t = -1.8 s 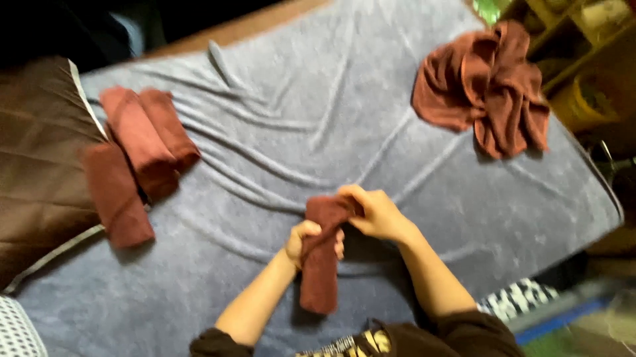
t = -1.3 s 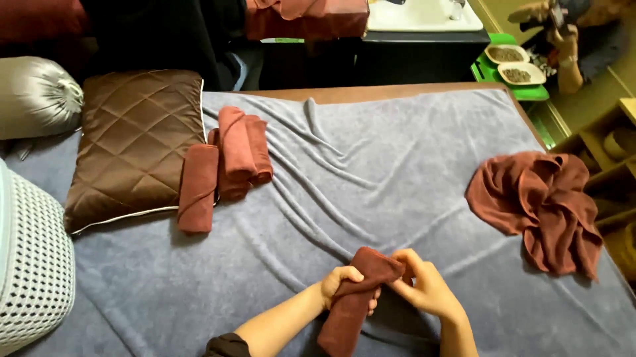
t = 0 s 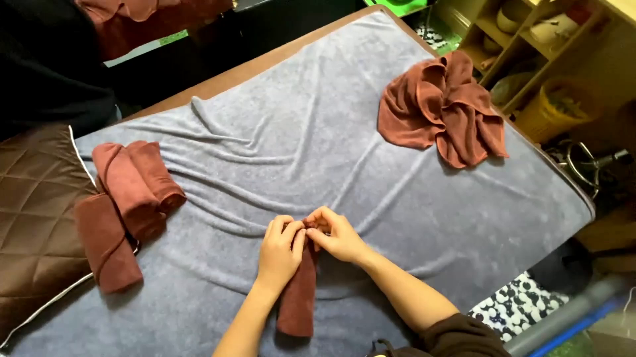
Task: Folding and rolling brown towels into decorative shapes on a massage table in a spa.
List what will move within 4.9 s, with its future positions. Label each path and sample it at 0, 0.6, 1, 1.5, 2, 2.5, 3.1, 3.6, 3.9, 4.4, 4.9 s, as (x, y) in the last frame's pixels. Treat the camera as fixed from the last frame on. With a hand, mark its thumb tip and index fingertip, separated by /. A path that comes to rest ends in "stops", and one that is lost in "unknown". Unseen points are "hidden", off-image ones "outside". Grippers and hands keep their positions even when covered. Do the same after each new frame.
rolled brown towel: (300, 281) (297, 281) (296, 280) (297, 284) (299, 285) (299, 287) (296, 293) (298, 293) (296, 294) (298, 288) (299, 288)
left hand: (302, 230)/(302, 228) (299, 231)/(303, 226) (299, 235)/(302, 230) (301, 236)/(304, 234) (310, 239)/(310, 233) (307, 244)/(301, 237) (309, 242)/(303, 246) (308, 242)/(308, 242) (301, 237)/(300, 242) (297, 236)/(299, 236) (309, 236)/(303, 240)
right hand: (308, 230)/(306, 222) (307, 240)/(305, 214) (312, 237)/(303, 211) (314, 229)/(307, 226) (315, 224)/(313, 220) (310, 229)/(308, 227) (317, 241)/(309, 240) (320, 255)/(313, 245) (316, 255)/(314, 249) (318, 248)/(312, 231) (319, 244)/(309, 219)

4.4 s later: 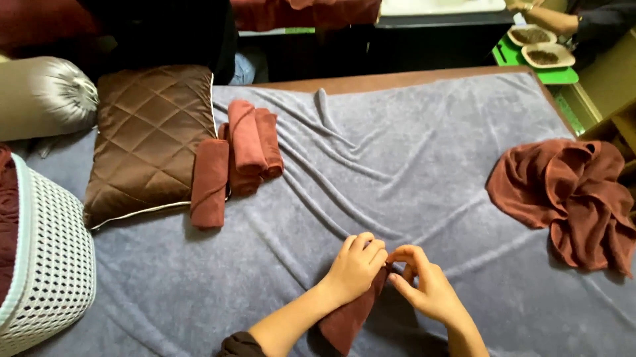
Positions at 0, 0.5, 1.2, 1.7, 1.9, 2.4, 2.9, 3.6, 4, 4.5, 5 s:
rolled brown towel: (360, 305) (358, 306) (361, 311) (358, 311) (358, 310) (360, 300) (355, 300) (354, 290) (222, 149) stops
left hand: (379, 256)/(380, 257) (389, 261)/(380, 262) (392, 265)/(383, 264) (388, 263)/(383, 262) (386, 264)/(381, 260) (388, 259)/(385, 257) (379, 253)/(374, 260) (351, 333)/(348, 274) (241, 157)/(200, 130) (292, 200)/(268, 168) (321, 271)/(319, 244)
right hand: (393, 277)/(393, 257) (391, 272)/(390, 245) (386, 273)/(380, 247) (388, 270)/(383, 242) (387, 277)/(386, 240) (393, 260)/(394, 233) (421, 242)/(428, 227) (394, 253)/(393, 246) (390, 254)/(388, 246) (447, 235)/(451, 220) (548, 216)/(563, 217)

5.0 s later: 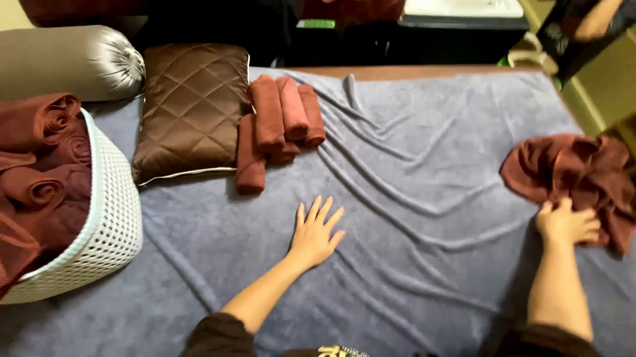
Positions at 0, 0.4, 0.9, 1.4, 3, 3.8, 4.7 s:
loose brown towel: (574, 180) (571, 179) (502, 286) (363, 257) (270, 111) (382, 263) (382, 263)
left hand: (343, 231)/(342, 209) (362, 270)/(365, 242) (395, 333)/(415, 279) (244, 244)/(247, 233) (264, 133)/(256, 115) (299, 224)/(301, 207) (372, 168)/(372, 151)
right hand: (548, 201)/(561, 202) (584, 222)/(588, 224) (484, 346)/(478, 335) (413, 270)/(429, 240) outside (558, 234)/(562, 224) (510, 161)/(537, 149)

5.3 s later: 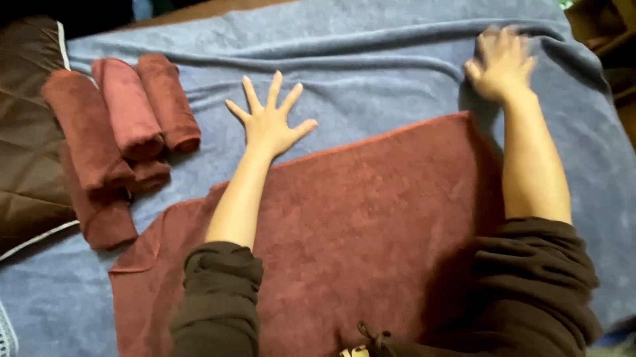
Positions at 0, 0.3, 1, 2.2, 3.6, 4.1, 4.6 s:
loose brown towel: (343, 243) (343, 243) (322, 240) (336, 223) stops
left hand: (315, 121)/(300, 85) (312, 124)/(301, 85) (139, 315)/(128, 288) (174, 254)/(173, 235) (149, 287)/(122, 250) unknown
right hand: (475, 60)/(497, 28) (456, 175)/(468, 141) (539, 287)/(548, 275) (469, 225)/(482, 200) (475, 216)/(487, 194) (468, 209)/(479, 187) (465, 207)/(477, 189)

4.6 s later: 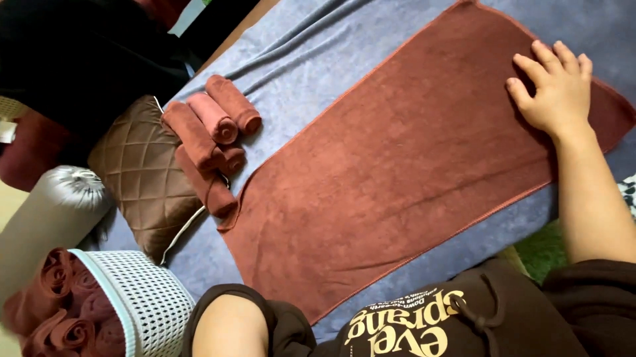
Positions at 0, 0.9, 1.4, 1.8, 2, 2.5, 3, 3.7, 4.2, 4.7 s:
loose brown towel: (407, 169) (407, 169) (407, 169) (407, 169) (407, 169) (393, 182) (381, 199) (355, 196) stops
left hand: (223, 3)/(190, 27) (162, 126)/(148, 165) unknown
right hand: (512, 81)/(518, 58) (508, 77)/(512, 55) (508, 83)/(510, 62) (529, 50)/(533, 46) (502, 21)/(517, 2) (484, 22)/(502, 5) (491, 32)/(487, 27) (443, 218)/(437, 213) outside outside

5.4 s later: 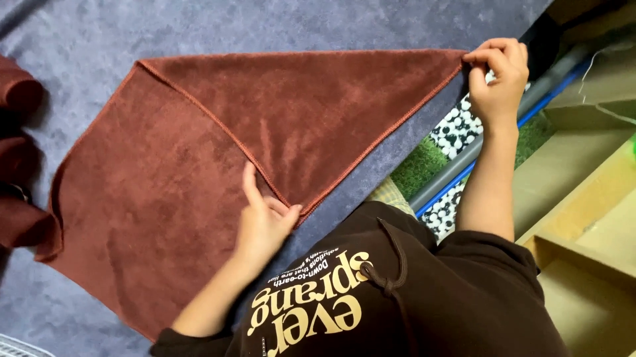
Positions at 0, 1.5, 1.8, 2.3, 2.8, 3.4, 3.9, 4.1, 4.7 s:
loose brown towel: (224, 164) (224, 177) (224, 177) (240, 163) (249, 166) (256, 142) (275, 126) (266, 130) (273, 119)
left hand: (293, 205)/(246, 162) (346, 188)/(352, 146) (347, 189)/(353, 146) (226, 66)/(231, 48) (193, 82)/(184, 78) (157, 45)/(149, 48) (182, 15)/(153, 4) (112, 87)/(92, 78) (101, 191)/(62, 178)
right hand: (483, 63)/(467, 59) (293, 108)/(274, 72) (359, 80)/(353, 40) (450, 79)/(455, 67) (474, 61)/(476, 60) (501, 25)/(508, 27) outside outside (197, 4)/outside

